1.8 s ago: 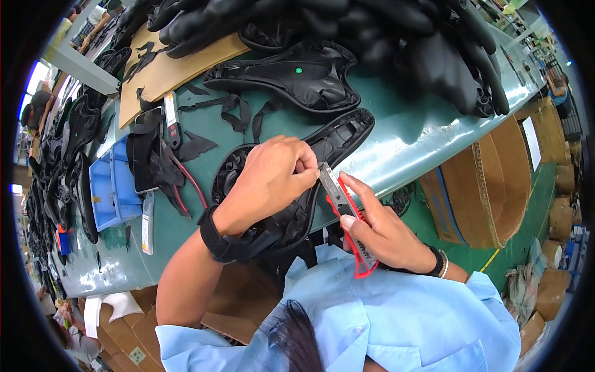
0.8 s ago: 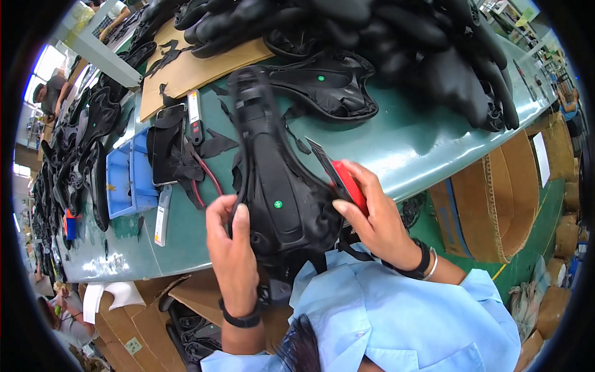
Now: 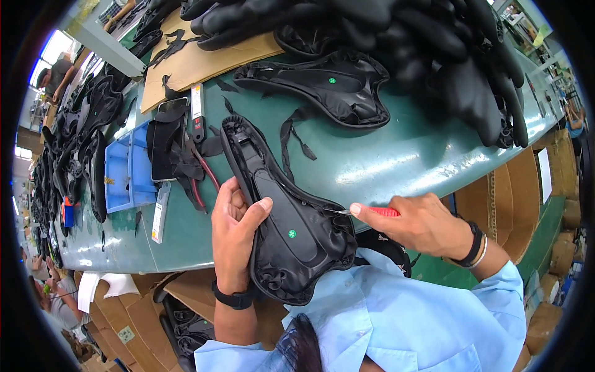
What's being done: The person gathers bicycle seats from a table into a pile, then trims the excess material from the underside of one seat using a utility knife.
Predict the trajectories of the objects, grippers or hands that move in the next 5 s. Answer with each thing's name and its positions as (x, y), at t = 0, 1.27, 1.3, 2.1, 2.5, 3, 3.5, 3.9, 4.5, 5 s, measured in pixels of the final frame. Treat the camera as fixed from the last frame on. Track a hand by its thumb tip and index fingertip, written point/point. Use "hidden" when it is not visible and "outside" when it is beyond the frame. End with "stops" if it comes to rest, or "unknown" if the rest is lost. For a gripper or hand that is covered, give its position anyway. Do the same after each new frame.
black bicycle seat: (285, 221) (302, 219) (302, 217) (316, 215) (310, 216) (285, 223) (287, 239) (290, 239) (298, 246) (289, 219)
red utility knife: (374, 213) (358, 165) (367, 161) (399, 206) (385, 234) (384, 188) (373, 203) (355, 215) (334, 193) (306, 180)
left hand: (266, 201)/(252, 178) (336, 193)/(329, 188) (335, 193)/(328, 189) (328, 188)/(315, 187) (270, 160)/(282, 158) (272, 228)/(257, 199) (278, 245)/(253, 216) (280, 243)/(255, 216) (293, 253)/(257, 232) (273, 234)/(295, 225)
right hand: (386, 228)/(355, 210) (359, 197)/(343, 146) (370, 192)/(354, 143) (411, 228)/(395, 190) (384, 248)/(393, 204) (386, 201)/(377, 176) (375, 217)/(364, 183) (363, 235)/(354, 195) (355, 207)/(357, 163) (308, 220)/(295, 188)

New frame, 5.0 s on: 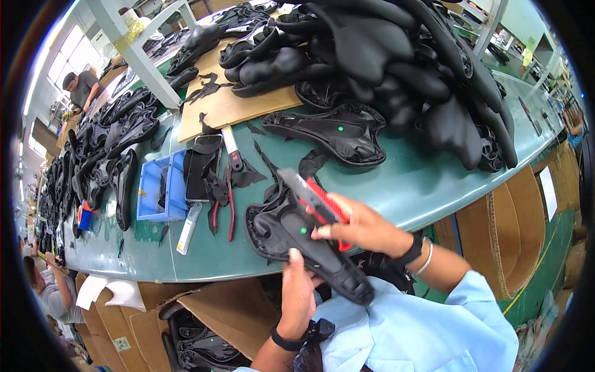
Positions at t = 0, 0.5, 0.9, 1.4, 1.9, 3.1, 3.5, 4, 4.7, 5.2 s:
black bicycle seat: (303, 237) (328, 241) (328, 235) (321, 234) (240, 183) hidden hidden hidden hidden hidden
black bicycle seat: (335, 133) (335, 133) (335, 133) (335, 133) (335, 133) (327, 227) (327, 229) (322, 225) (322, 222) (320, 220)
red utility knife: (318, 205) (317, 185) (356, 175) (354, 229) (414, 170) (400, 222) (381, 218) (365, 225) (394, 256) (378, 254)
left hand: (289, 251)/(308, 247) (320, 213)/(310, 206) (314, 208)/(308, 212) (260, 184)/(269, 203) (201, 212)/(197, 203) (308, 205)/(304, 197) (332, 214)/(325, 212) (326, 221)/(321, 224) (319, 223)/(314, 225) (352, 241)/(343, 241)
right hand: (319, 235)/(309, 212) (321, 216)/(315, 191) (352, 203)/(343, 168) (365, 248)/(354, 212) (396, 189)/(404, 168) (394, 241)/(393, 214) (380, 237)/(381, 200) (377, 244)/(363, 210) (399, 274)/(381, 242) (389, 278)/(381, 242)

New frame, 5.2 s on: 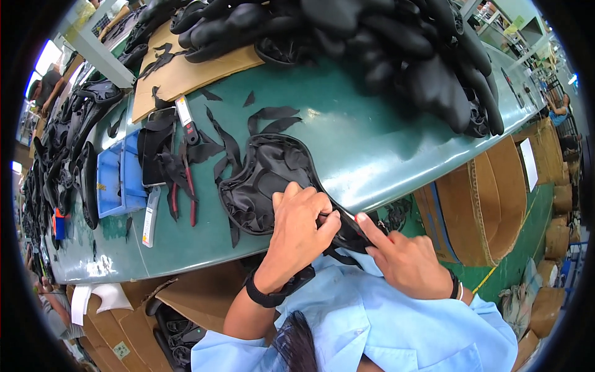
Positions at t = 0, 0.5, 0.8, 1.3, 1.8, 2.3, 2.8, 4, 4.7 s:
black bicycle seat: (290, 193) (294, 200) (291, 196) (292, 196) (312, 198) (316, 196) (300, 198) (293, 220) (287, 225)
red utility knife: (361, 229) (376, 227) (362, 239) (382, 223) (379, 228) (346, 249) (353, 178) (313, 196) (315, 195)
left hand: (329, 215)/(319, 216) (301, 235)/(303, 225) (304, 218)/(301, 214) (304, 215)/(301, 212) (330, 203)/(323, 198) (297, 139)/(296, 139) (257, 205)/(247, 200) (279, 201)/(256, 185) (272, 207)/(249, 191)
right hand: (374, 254)/(363, 216) (384, 244)/(380, 209) (372, 252)/(344, 235) (406, 236)/(366, 224) (383, 234)/(377, 196) (357, 268)/(356, 223) (342, 200)/(348, 162) (327, 216)/(315, 171) (326, 217)/(305, 176)

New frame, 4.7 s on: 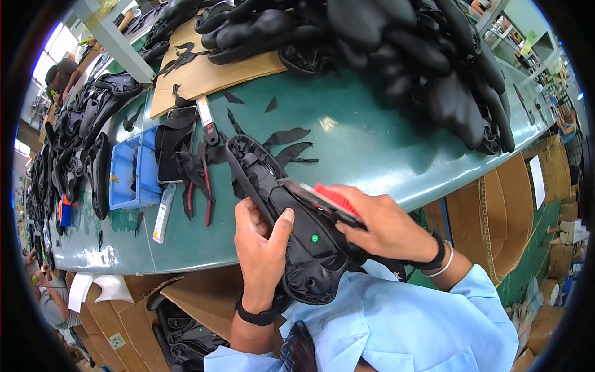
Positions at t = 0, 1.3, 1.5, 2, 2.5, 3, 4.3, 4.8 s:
black bicycle seat: (302, 231) (309, 217) (309, 216) (320, 210) (314, 211) (316, 203) (318, 210) (308, 204)
red utility knife: (333, 203) (360, 186) (385, 182) (404, 202) (395, 203) (400, 221) (385, 210) (383, 218)
left hand: (288, 212)/(266, 194) (334, 217)/(319, 221) (333, 221)/(317, 227) (310, 183)/(288, 206) (355, 202)/(340, 203) (319, 172)/(315, 160) (366, 193)/(356, 189) (324, 198)/(312, 160)
right hand: (341, 225)/(325, 183) (368, 203)/(334, 191) (392, 198)/(359, 186) (405, 221)/(384, 193) (399, 220)/(383, 188) (391, 237)/(406, 196) (388, 231)/(387, 192) (385, 238)/(387, 198)

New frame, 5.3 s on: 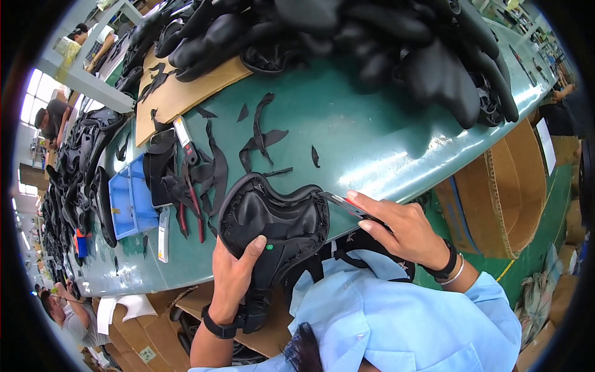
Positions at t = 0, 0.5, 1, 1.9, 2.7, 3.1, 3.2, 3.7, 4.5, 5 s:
black bicycle seat: (271, 242) (275, 249) (283, 257) (279, 251) (280, 255) (281, 257) (277, 253) (298, 227) (310, 220) (307, 221)
red utility knife: (358, 210) (340, 220) (351, 250) (347, 207) (367, 229) (318, 203) (322, 239) (322, 148) (320, 138) (332, 143)
left hand: (263, 238)/(247, 217) (267, 243)/(248, 222) (275, 254)/(250, 236) (269, 247)/(244, 228) (275, 253)/(248, 237) (275, 254)/(248, 237) (266, 251)/(242, 234) (322, 253)/(329, 263) (308, 179)/(295, 167) (305, 176)/(299, 176)
right hand: (365, 224)/(352, 191) (352, 242)/(342, 199) (359, 275)/(357, 232) (348, 221)/(343, 180) (364, 249)/(368, 201) (329, 226)/(309, 194) (324, 259)/(309, 225) (317, 186)/(305, 158) (319, 167)/(311, 110) (335, 172)/(328, 124)

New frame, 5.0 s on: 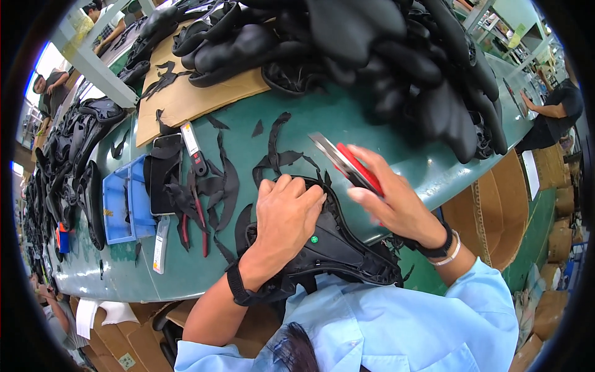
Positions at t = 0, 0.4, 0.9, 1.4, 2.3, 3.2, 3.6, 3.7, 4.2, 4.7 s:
black bicycle seat: (316, 240) (317, 242) (321, 244) (213, 204) (88, 144) stops
red utility knife: (353, 170) (355, 204) (358, 235) (422, 189) (219, 294) (267, 276) (262, 283) (261, 284) (262, 285) (243, 298)
red-handled pliers: (193, 212) (193, 212) (193, 212) (195, 213) (196, 213) (290, 263) (289, 266) (287, 268) (288, 279) (147, 201)
left hand: (320, 198)/(314, 197) (318, 200)/(312, 202) (288, 168)/(284, 174) (182, 232)/(177, 219) (198, 287)/(214, 280) (283, 278)/(271, 260) (279, 289)/(270, 281) (278, 290)/(269, 281) (276, 291)/(270, 282) (247, 294)/(249, 286)
right hand: (354, 197)/(351, 152) (371, 222)/(357, 185) (369, 261)/(367, 222) (418, 196)/(414, 174) (193, 223)/(200, 202) (309, 276)/(304, 264) (303, 279)/(306, 266) (301, 282)/(303, 269) (297, 295)/(309, 282) (164, 221)/(167, 207)

